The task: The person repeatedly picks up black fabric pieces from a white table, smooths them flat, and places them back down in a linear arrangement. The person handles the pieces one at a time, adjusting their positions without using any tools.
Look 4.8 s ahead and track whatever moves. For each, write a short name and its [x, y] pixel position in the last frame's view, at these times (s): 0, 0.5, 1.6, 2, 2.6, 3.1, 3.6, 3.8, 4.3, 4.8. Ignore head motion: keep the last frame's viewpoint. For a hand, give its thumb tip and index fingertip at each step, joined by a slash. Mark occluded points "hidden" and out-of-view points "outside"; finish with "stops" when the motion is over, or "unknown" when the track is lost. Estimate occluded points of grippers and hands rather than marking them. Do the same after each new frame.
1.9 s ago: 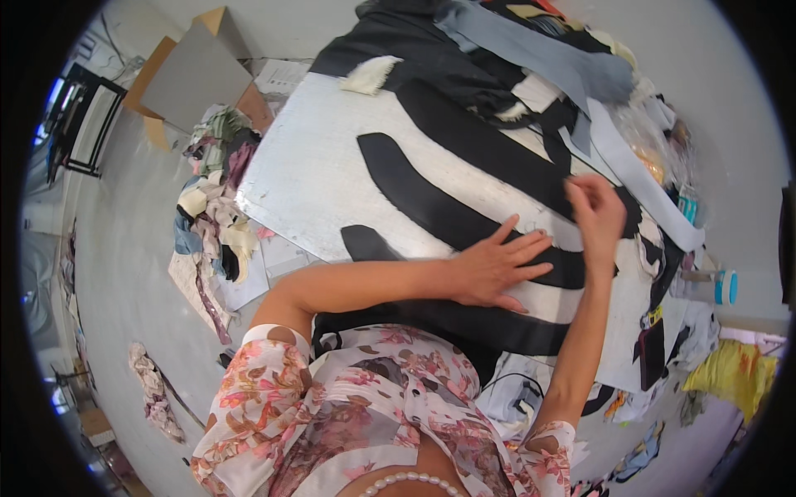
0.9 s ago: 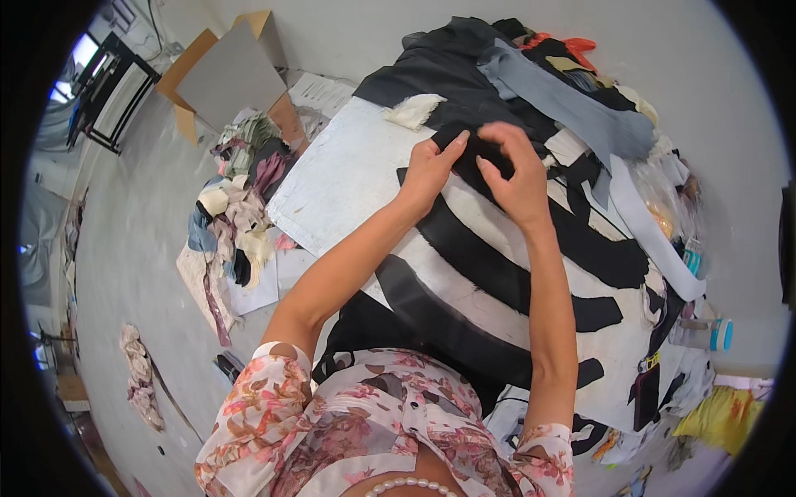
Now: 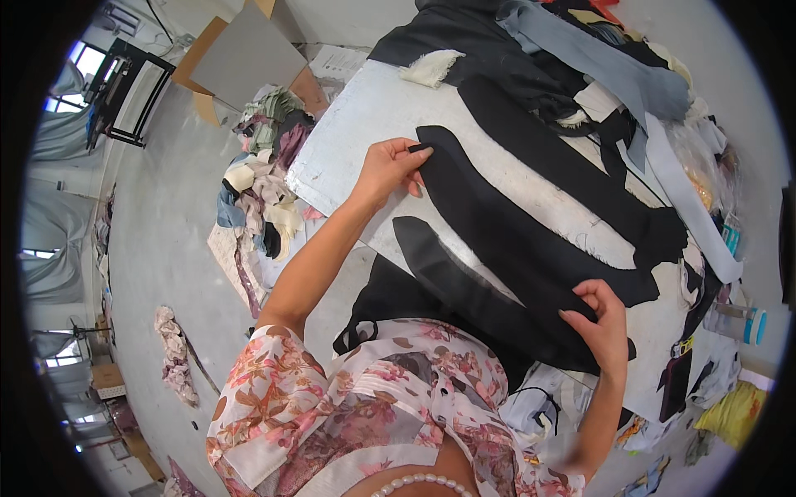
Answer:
black curved fabric strip: [504, 252] [503, 223] [506, 222] [508, 223] [503, 215] [505, 226] [508, 221] [510, 222] [507, 227] [511, 230]
left hand: [430, 151]/[427, 158] [432, 133]/[424, 133] [479, 180]/[494, 149] [508, 218]/[531, 188] [536, 277]/[568, 237] [542, 291]/[579, 243] unknown
right hand: [563, 315]/[576, 295] [565, 279]/[579, 261] [571, 260]/[587, 243] [587, 266]/[602, 248] [586, 280]/[603, 265] [618, 282]/[633, 263] [589, 324]/[600, 307] [609, 309]/[627, 294] [640, 261]/[652, 262] [628, 286]/[640, 271]

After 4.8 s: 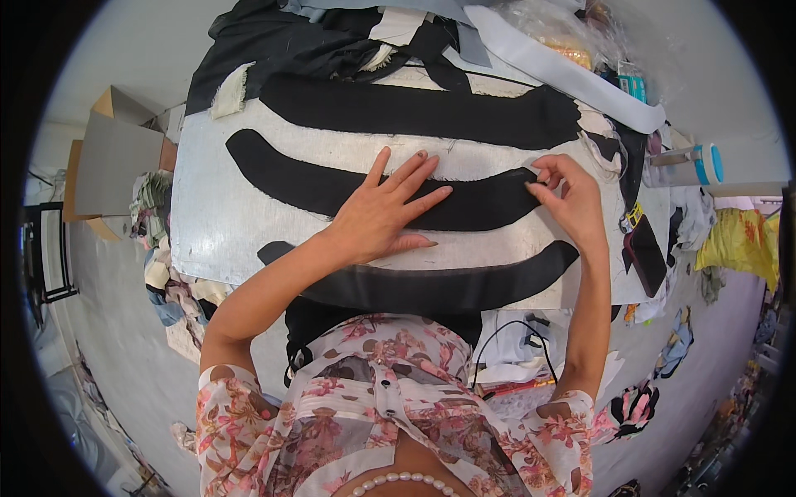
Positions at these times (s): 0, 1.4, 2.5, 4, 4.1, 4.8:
black curved fabric strip: [376, 199] [377, 201] [373, 200] [358, 212] stops
black curved fabric strip: [400, 111] [400, 111] [400, 111] [365, 103] [367, 102] [396, 107]
sheer dark curved fabric strip: [415, 290] [415, 290] [415, 290] [415, 290] [415, 290] [397, 284]
right hand: [531, 190]/[537, 169] [556, 209]/[566, 190] [534, 148]/[534, 164] [332, 88]/[316, 63] [340, 87]/[325, 63] [316, 252]/[320, 251]

